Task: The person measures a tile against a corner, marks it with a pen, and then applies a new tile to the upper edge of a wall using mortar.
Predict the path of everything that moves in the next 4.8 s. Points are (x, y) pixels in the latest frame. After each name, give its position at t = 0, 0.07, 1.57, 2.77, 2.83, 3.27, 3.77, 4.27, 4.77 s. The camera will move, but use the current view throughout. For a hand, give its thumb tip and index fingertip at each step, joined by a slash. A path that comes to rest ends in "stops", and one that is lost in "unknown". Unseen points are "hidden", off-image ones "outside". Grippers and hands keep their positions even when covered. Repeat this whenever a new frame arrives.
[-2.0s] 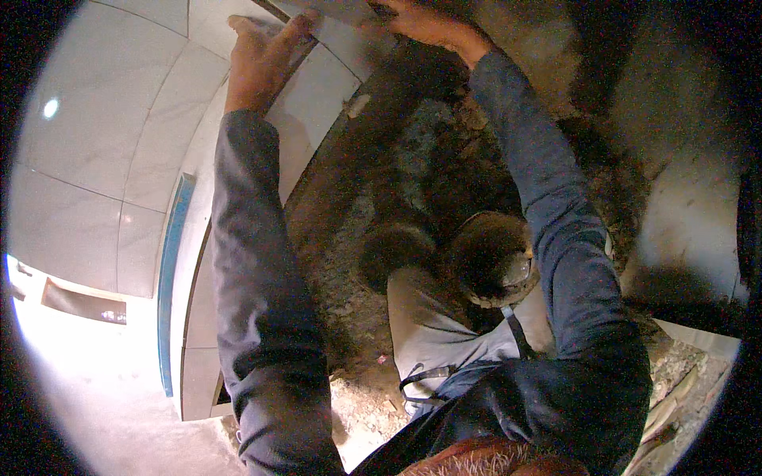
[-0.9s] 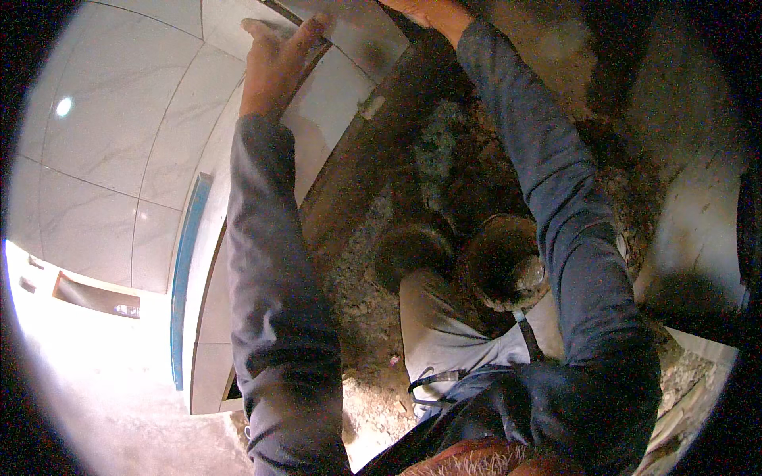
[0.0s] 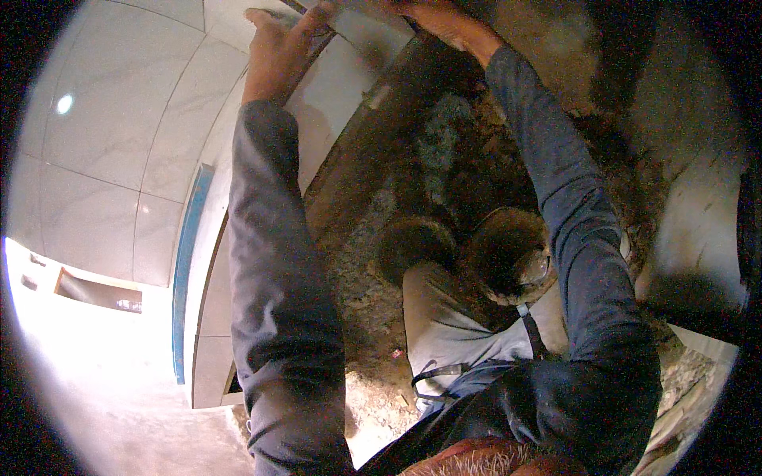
small white rectangular tile: (370, 29) (368, 30) (366, 24) (364, 8) (365, 9) (342, 23) (327, 21) (343, 15) (344, 19)
left hand: (308, 20)/(312, 8) (306, 14)/(310, 2) (331, 29)/(260, 17) (337, 1)/(256, 11) (337, 1)/(256, 12) (304, 21)/(237, 33) (293, 20)/(232, 32) (286, 34)/(282, 8) (297, 12)/(240, 21)
right hand: (377, 2)/outside (381, 2)/outside (363, 13)/(356, 5) (539, 173)/(542, 171) (548, 189)/(553, 186) (565, 208)/(566, 212) (587, 226)/(589, 226) (581, 221)/(589, 221) (584, 221)/(583, 220)

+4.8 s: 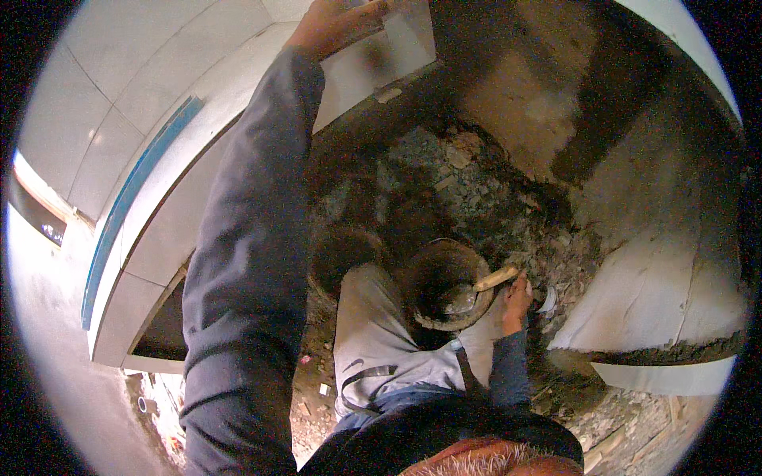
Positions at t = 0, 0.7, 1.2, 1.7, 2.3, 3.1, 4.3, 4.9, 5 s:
small white rectangular tile: (411, 30) (407, 11) (417, 13) (413, 19) (428, 21) (422, 36) (419, 18) (418, 24) (417, 26)
left hand: (383, 2)/outside (391, 6)/outside (393, 5)/outside (392, 4)/outside (396, 5)/outside outside outside outside outside
right hand: (523, 273)/(521, 274) (521, 272)/(522, 272) (520, 273)/(521, 274) (520, 273)/(524, 271) (542, 136)/(539, 139) (440, 3)/(452, 1) (432, 8)/(436, 3) (420, 15)/outside (417, 16)/outside

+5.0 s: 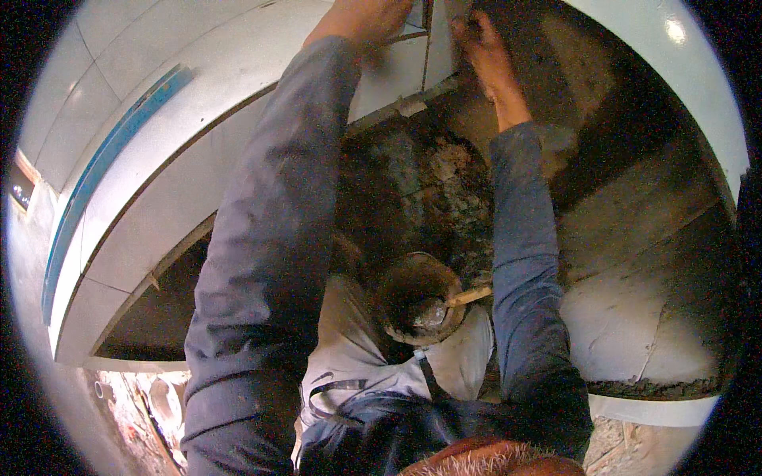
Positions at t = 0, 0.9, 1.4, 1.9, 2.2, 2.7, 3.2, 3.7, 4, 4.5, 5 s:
small white rectangular tile: (446, 36) (467, 28) (460, 32) (452, 45) (443, 50) (437, 51) (437, 43) (439, 39) (427, 40) (442, 39) (438, 40)
left hand: outside outside outside outside outside outside outside (409, 9)/outside (385, 12)/outside stops
right hand: (448, 25)/(464, 10) (467, 28)/(477, 14) (467, 32)/(484, 15) (466, 27)/(470, 19) (455, 23)/(468, 15) (451, 22)/(462, 14) (450, 19)/(466, 13) (456, 18)/(464, 14) outside outside outside

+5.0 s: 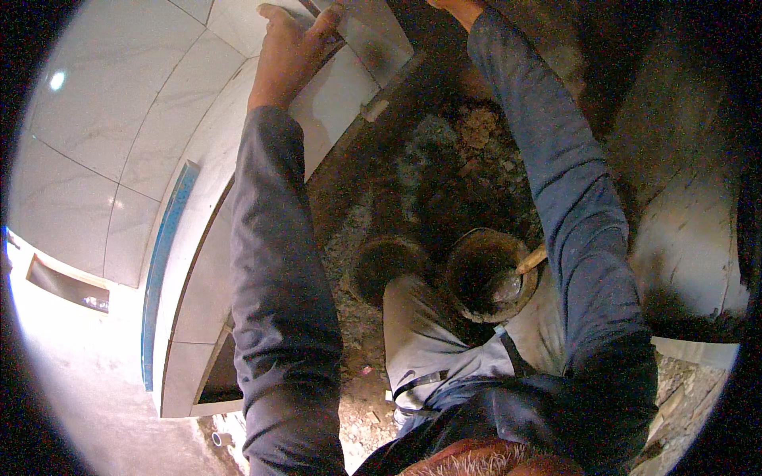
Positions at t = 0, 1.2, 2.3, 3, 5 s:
small white rectangular tile: (371, 32) (377, 44) (367, 34) (356, 37) (363, 50)
left hand: (319, 38)/(325, 6) (323, 24)/(284, 3) (328, 18)/(262, 15) (318, 9)/(302, 15) (312, 37)/outside
right hand: outside (380, 33)/(377, 17) (387, 39)/(389, 22) (367, 35)/(363, 18) (368, 23)/(367, 3)

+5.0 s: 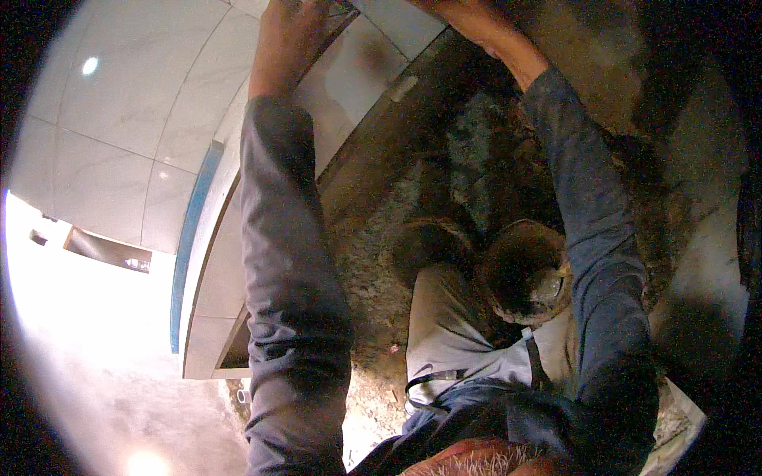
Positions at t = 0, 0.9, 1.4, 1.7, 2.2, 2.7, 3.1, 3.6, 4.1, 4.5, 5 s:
small white rectangular tile: (399, 20) (405, 20) (409, 13) (405, 5) outside outside outside outside (388, 3) outside outside
left hand: (338, 8)/outside (357, 8)/outside outside outside outside (354, 44)/(348, 43) (372, 46)/(355, 46) (373, 21)/(327, 40) (369, 15)/(340, 40) (395, 0)/(359, 24) outside/(355, 25)
right hand: outside (400, 0)/outside (407, 9)/outside (401, 25)/outside (423, 10)/outside (446, 1)/outside (450, 4)/outside (405, 5)/outside (385, 19)/outside outside outside

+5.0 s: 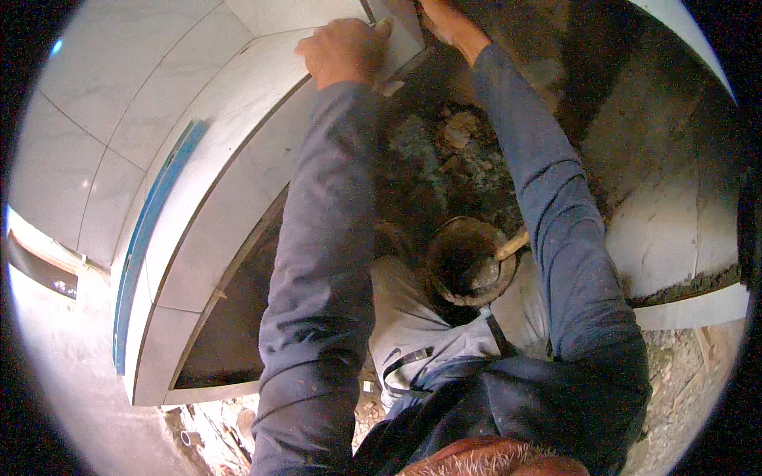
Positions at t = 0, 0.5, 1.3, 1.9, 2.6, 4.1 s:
small white rectangular tile: (401, 29) (431, 36) (461, 238) (473, 257) (435, 291) (442, 309)
left hand: (389, 24)/(348, 39) (368, 21)/(339, 46) (460, 226)/(456, 216) (471, 245)/(464, 234) (426, 275)/(428, 270) (441, 291)/(439, 286)
right hand: outside (449, 13)/(451, 13) (476, 237)/(476, 231) (500, 252)/(497, 247) unknown

